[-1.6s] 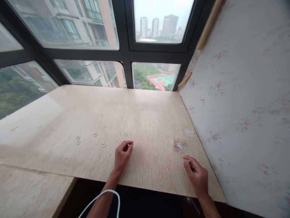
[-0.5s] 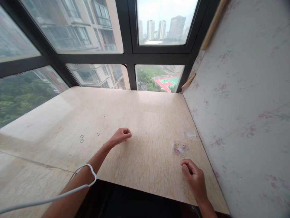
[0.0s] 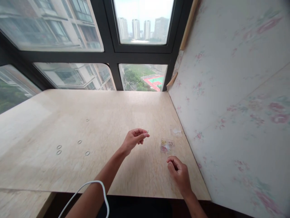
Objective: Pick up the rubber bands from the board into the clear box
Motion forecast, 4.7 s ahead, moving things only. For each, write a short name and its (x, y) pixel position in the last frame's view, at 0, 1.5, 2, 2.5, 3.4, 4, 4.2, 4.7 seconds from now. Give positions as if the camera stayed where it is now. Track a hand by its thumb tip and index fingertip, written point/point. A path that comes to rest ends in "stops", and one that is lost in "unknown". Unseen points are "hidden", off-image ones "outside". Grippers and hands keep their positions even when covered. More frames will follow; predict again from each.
thin dark rubber band: (87, 153) (87, 153) (87, 153) (91, 156) (158, 146) hidden hidden hidden
left hand: (147, 134)/(146, 134) (121, 150)/(124, 148) unknown
right hand: (169, 163)/(167, 166) (133, 169)/(131, 171) (85, 159)/(84, 154) (92, 157)/(92, 157) (157, 145)/(161, 146) (171, 150)/(172, 151) (162, 157)/(162, 158) (149, 163)/(149, 159)

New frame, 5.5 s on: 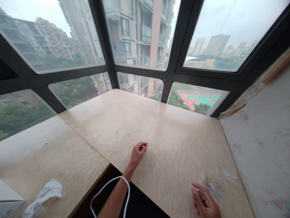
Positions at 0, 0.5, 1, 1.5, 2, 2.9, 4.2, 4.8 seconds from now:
thin dark rubber band: (130, 135) (132, 138) (135, 141) (198, 168) (221, 186) hidden hidden hidden
thin dark rubber band: (136, 120) (136, 120) (136, 120) (136, 120) (136, 120) (136, 120) (136, 119) (146, 123)
left hand: (146, 146)/(147, 145) (129, 136)/(129, 137) (134, 140)/(132, 141) (198, 169)/(197, 170) (220, 187)/(219, 189) (195, 171)/(196, 171) (159, 155)/(162, 155) (158, 154)/(161, 153)
right hand: (192, 191)/(191, 186) (191, 192)/(189, 187) (191, 192)/(188, 188) (194, 190)/(189, 187) (198, 191)/(196, 195) (197, 191)/(191, 189) (135, 124)/(136, 121) (144, 127)/(145, 124)

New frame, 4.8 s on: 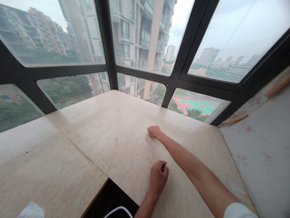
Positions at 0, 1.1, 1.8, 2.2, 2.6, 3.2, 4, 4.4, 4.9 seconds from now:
thin dark rubber band: (148, 129) (256, 217) (245, 212) hidden hidden hidden hidden hidden hidden
thin dark rubber band: (116, 144) (116, 144) (116, 144) (116, 144) (116, 144) (117, 144) (158, 150) (201, 172) (238, 205)
left hand: (164, 166)/(167, 164) (171, 170)/(170, 168) (171, 172)/(170, 168) (171, 173)/(171, 170) (134, 153)/(135, 150) (117, 144)/(117, 145) (161, 151)/(157, 148) (202, 173)/(200, 172) (237, 205)/(238, 208)
right hand: (147, 134)/(148, 131) (250, 216)/outside outside/(243, 214) outside outside outside outside outside outside

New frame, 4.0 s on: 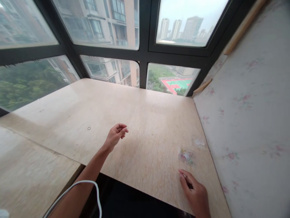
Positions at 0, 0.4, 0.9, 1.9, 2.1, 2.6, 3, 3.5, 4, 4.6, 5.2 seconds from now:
thin dark rubber band: (127, 128) (166, 138) (195, 155) hidden hidden hidden hidden hidden hidden hidden hidden
thin dark rubber band: (89, 128) (89, 128) (89, 128) (89, 128) (89, 128) (89, 128) (90, 131) (91, 131) (92, 132) (100, 133) (121, 123)
left hand: (128, 129)/(126, 128) (166, 138)/(165, 138) (193, 156)/(194, 157) (125, 141)/(128, 140) (121, 143)/(125, 142) (117, 146)/(116, 149) (118, 147)/(116, 151) (118, 148)/(117, 152) (119, 147)/(117, 152) (120, 145)/(120, 148) (118, 142)/(123, 141)
right hand: (182, 176)/(179, 172) (184, 174)/(179, 170) (185, 173)/(180, 170) (166, 170)/(164, 167) (134, 155)/(133, 150) (89, 133)/(89, 129) (89, 131)/(94, 132) (91, 133)/(94, 131) (91, 132)/(95, 134) (100, 133)/(101, 134) (118, 125)/(120, 126)

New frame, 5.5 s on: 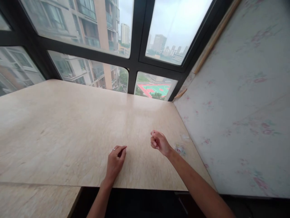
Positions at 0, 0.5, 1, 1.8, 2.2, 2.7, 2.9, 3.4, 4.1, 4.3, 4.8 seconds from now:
thin dark rubber band: (151, 133) (189, 147) (186, 149) hidden hidden hidden hidden hidden hidden hidden hidden
clear plastic box lid: (184, 137) (184, 137) (184, 137) (184, 137) (184, 137) (184, 137) (185, 136) (182, 135) (189, 136) (185, 142) (193, 148)
left hand: (125, 149)/(127, 148) (128, 148)/(128, 147) (128, 147)/(128, 145) (129, 147)/(128, 146) (128, 147)/(127, 146) (130, 147)/(129, 146) (131, 147)/(129, 146) (130, 147)/(129, 146) (133, 145)/(132, 145) (158, 148)/(155, 140) (193, 158)/(187, 136)
right hand: (152, 135)/(154, 137) (188, 147)/(189, 148) (188, 150)/(187, 151) (191, 152)/(188, 150) (195, 157)/(192, 157) (195, 146)/(194, 138) (188, 140)/(186, 129) (182, 138)/(181, 128) (197, 130)/(182, 132) (194, 135)/(179, 137) (207, 145)/(195, 138)

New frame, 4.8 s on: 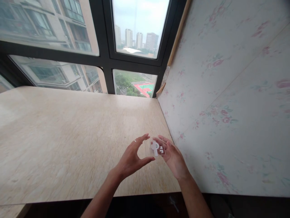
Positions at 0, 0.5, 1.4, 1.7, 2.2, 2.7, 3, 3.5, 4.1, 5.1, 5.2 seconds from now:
left hand: (153, 158)/(149, 135) (158, 154)/(156, 137) (156, 152)/(154, 137) (156, 152)/(153, 138) (156, 152)/(154, 139) (155, 153)/(153, 139) (155, 154)/(153, 139) (152, 155)/(148, 139) (97, 160)/(99, 156) (93, 158)/(95, 155) (93, 158)/(95, 155)
right hand: (167, 142)/(159, 136) (162, 152)/(162, 137) (160, 151)/(161, 137) (160, 151)/(160, 137) (160, 151)/(158, 139) (161, 151)/(158, 141) (161, 152)/(158, 141) (158, 162)/(158, 147) (128, 174)/(127, 176) (129, 169)/(128, 173) (129, 169)/(128, 173)

